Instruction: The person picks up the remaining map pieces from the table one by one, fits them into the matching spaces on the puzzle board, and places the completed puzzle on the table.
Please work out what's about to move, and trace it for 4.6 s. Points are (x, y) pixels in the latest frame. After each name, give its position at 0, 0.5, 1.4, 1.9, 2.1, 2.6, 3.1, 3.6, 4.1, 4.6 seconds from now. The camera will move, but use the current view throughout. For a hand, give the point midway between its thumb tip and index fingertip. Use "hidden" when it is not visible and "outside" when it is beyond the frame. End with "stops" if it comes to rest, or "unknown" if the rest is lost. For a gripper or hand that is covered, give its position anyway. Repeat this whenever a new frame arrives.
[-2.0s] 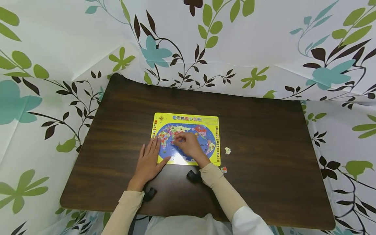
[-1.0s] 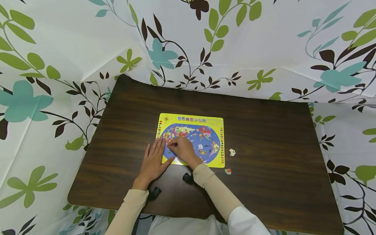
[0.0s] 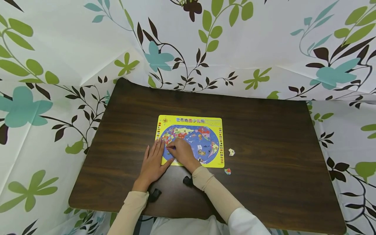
red and green map puzzle piece: (227, 171) (227, 171) (228, 170) (228, 170) (229, 168) (230, 167) (231, 167) (230, 165) (206, 145) (171, 140)
right hand: (164, 149) (164, 150) (200, 142) (230, 167) (227, 171) (230, 169) (231, 170) (229, 165) (203, 147) (170, 141)

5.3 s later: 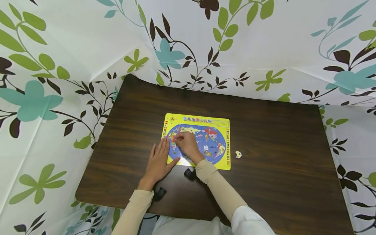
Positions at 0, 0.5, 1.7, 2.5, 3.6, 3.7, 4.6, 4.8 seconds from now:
pale yellow map puzzle piece: (239, 155) (239, 155) hidden (241, 153) (238, 150) (235, 149) (194, 145) (191, 146)
right hand: (171, 141) (170, 141) (221, 137) (241, 155) (239, 149) (237, 148) (192, 144) (189, 146)

